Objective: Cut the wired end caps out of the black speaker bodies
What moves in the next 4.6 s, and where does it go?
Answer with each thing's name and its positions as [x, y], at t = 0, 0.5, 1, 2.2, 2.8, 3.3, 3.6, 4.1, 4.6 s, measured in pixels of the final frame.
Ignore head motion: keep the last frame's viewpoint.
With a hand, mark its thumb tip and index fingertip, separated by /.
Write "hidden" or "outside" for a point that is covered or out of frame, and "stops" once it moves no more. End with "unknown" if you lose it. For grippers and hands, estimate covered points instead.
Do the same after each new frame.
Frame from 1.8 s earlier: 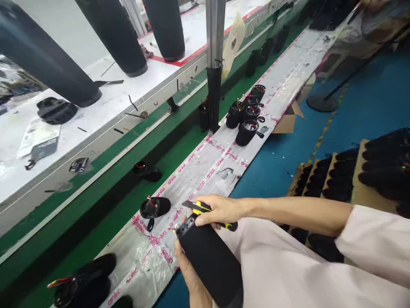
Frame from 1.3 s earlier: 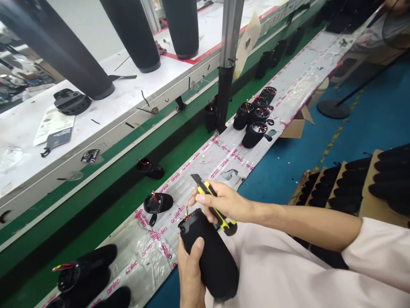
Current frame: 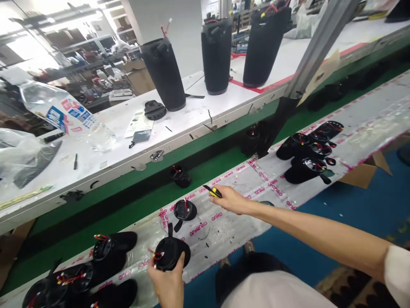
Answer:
yellow and black utility knife: [215, 192] [174, 178] [233, 177] [262, 262] [267, 267] [268, 267] [267, 267] [266, 274] [263, 257]
black speaker body with wires: [172, 254] [171, 238] [170, 224] stops
black speaker body with wires: [180, 177] [176, 174] [220, 208] [249, 303] [255, 307] [255, 307] outside outside outside
right hand: [210, 199]/[212, 198] [173, 183]/[173, 178] [229, 198]/[228, 189] [262, 266]/[268, 257] [265, 267]/[270, 259] [267, 266]/[271, 260] [267, 268]/[272, 261] [286, 272]/[275, 270] [261, 269]/[252, 247]

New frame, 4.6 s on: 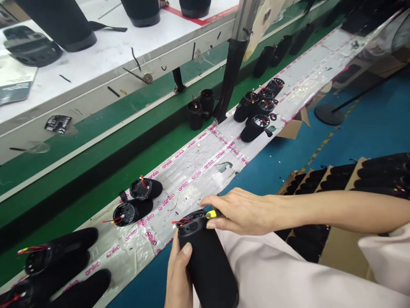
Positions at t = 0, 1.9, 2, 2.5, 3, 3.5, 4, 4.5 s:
yellow and black utility knife: [212, 214] [215, 232] [214, 233] [212, 234] [210, 229] [213, 220] [212, 225] [217, 209]
black speaker body with wires: [208, 261] [208, 269] [208, 268] [207, 270] [206, 269] [203, 268] [205, 271] [204, 268]
left hand: [190, 237]/[185, 221] [199, 245]/[180, 222] [199, 245]/[180, 222] [200, 242]/[178, 223] [200, 243]/[183, 217] [188, 240]/[179, 216] [192, 242]/[179, 216] [188, 240]/[182, 215]
right hand: [209, 225]/[204, 208] [213, 229]/[217, 223] [215, 228]/[218, 224] [216, 228]/[217, 225] [208, 235]/[214, 223] [211, 230]/[215, 219] [210, 230]/[215, 218] [211, 221]/[212, 212]

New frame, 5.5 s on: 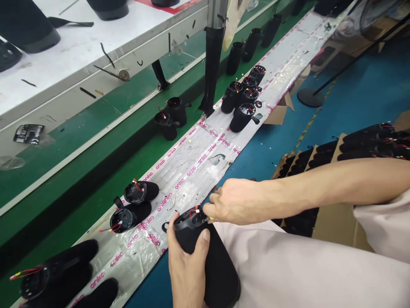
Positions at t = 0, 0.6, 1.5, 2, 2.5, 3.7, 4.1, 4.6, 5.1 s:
yellow and black utility knife: [209, 218] [212, 218] [213, 222] [208, 223] [208, 215] [190, 233] [190, 235] [192, 236] [197, 228]
black speaker body with wires: [208, 258] [207, 257] [208, 257] [208, 260] [206, 257] [189, 255] [190, 257] [192, 256] [193, 255]
left hand: [200, 226]/[177, 214] [198, 228]/[177, 213] [200, 227]/[173, 215] [201, 226]/[175, 217] [192, 224]/[175, 214] [170, 234]/[152, 230] [175, 234]/[153, 233] [176, 234]/[158, 228] unknown
right hand: [212, 220]/[217, 212] [209, 224]/[213, 214] [217, 215]/[217, 213] [225, 212]/[219, 216] [206, 223]/[209, 211] [192, 239]/[198, 232] [199, 238]/[200, 235] [203, 235]/[202, 237] [202, 229]/[206, 226]

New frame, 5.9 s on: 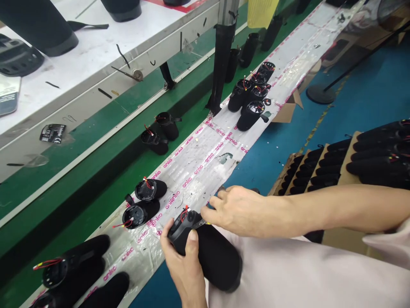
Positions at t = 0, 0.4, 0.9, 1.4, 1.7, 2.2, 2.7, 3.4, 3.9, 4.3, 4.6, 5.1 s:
yellow and black utility knife: [205, 222] [204, 221] [214, 213] [227, 225] [228, 215] [210, 220] [213, 221] [215, 209] [215, 205] [213, 205] [213, 187] [208, 217]
black speaker body with wires: [206, 251] [205, 249] [203, 248] [205, 243] [204, 243] [207, 253] [208, 257] [209, 254] [212, 247] [212, 249] [204, 245] [191, 237]
left hand: [188, 227]/[172, 220] [190, 226]/[171, 221] [164, 239]/[163, 221] [177, 233]/[180, 210] [184, 228]/[181, 209] [193, 230]/[192, 212] [199, 233]/[191, 216] [194, 227]/[186, 216] [199, 222]/[187, 211] [183, 224]/[197, 208] [174, 224]/[181, 212] [175, 223]/[170, 225]
right hand: [224, 213]/[215, 215] [220, 217]/[213, 216] [209, 245]/[205, 211] [214, 226]/[203, 217] [210, 217]/[208, 207] [211, 220]/[212, 213] [225, 210]/[219, 213] [210, 227]/[202, 205] [195, 205]/[197, 198] [191, 202]/[196, 200] [199, 203]/[203, 195] [208, 226]/[218, 223]

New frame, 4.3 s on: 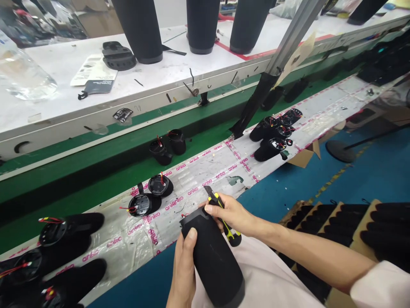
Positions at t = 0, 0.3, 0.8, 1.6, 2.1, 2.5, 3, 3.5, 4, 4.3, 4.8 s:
yellow and black utility knife: [223, 216] [226, 200] [215, 226] [215, 222] [218, 213] [246, 198] [218, 183] [142, 161] [173, 144] [224, 167] [225, 189]
black speaker body with wires: [213, 258] [204, 253] [194, 240] [193, 234] [189, 230] [184, 229] [173, 224] [165, 209] stops
black speaker body with wires: [161, 152] [161, 152] [161, 152] [161, 152] [161, 152] [161, 152] [161, 152] [139, 152] [109, 122] hidden [235, 203]
left hand: [193, 224]/[203, 216] [182, 222]/[186, 214] [183, 221]/[173, 223] [181, 218]/[170, 223] [180, 220]/[167, 224] [176, 220]/[162, 225] [181, 221]/[156, 223] [174, 209]/[150, 214] [156, 222]/[138, 221] [161, 193]/[182, 178] [202, 201]/[186, 189]
right hand: [205, 206]/[206, 208] [210, 210]/[213, 205] [213, 236]/[224, 236] [213, 231]/[227, 231] [216, 228]/[219, 228] [233, 195]/[236, 198] [213, 187]/[211, 186] [144, 167]/[142, 162] [162, 154]/[165, 149] [222, 191]/[215, 180] [227, 196]/[223, 196]

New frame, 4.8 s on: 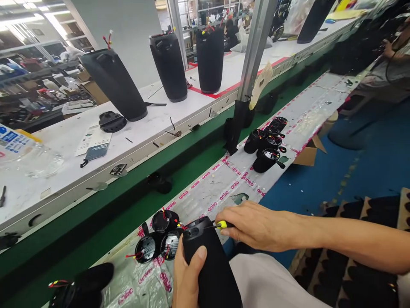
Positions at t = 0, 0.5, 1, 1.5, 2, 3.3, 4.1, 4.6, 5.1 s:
yellow and black utility knife: [222, 224] [217, 215] [237, 248] [229, 226] [227, 258] [227, 240] [246, 232] [258, 234] [235, 213]
black speaker body with wires: [211, 264] [212, 264] [225, 278] [224, 286] [224, 294] [202, 246] [187, 212] stops
black speaker body with wires: [159, 183] [159, 183] [159, 183] [159, 183] [159, 183] [159, 183] [159, 183] [145, 192] [153, 224]
left hand: [203, 242]/[189, 225] [215, 242]/[185, 228] [213, 259]/[201, 240] [214, 261]/[200, 245] [214, 266]/[197, 252] [185, 250]/[171, 234] [191, 221]/[176, 203] [140, 184]/[131, 186] [127, 258]/[115, 228]
right hand: [225, 234]/[223, 232] [208, 238]/[208, 213] [222, 237]/[221, 237] [225, 234]/[227, 238] [230, 264]/[233, 254] [224, 274]/[215, 232] [240, 235]/[237, 228] [250, 234]/[246, 227] [221, 209]/[221, 213]

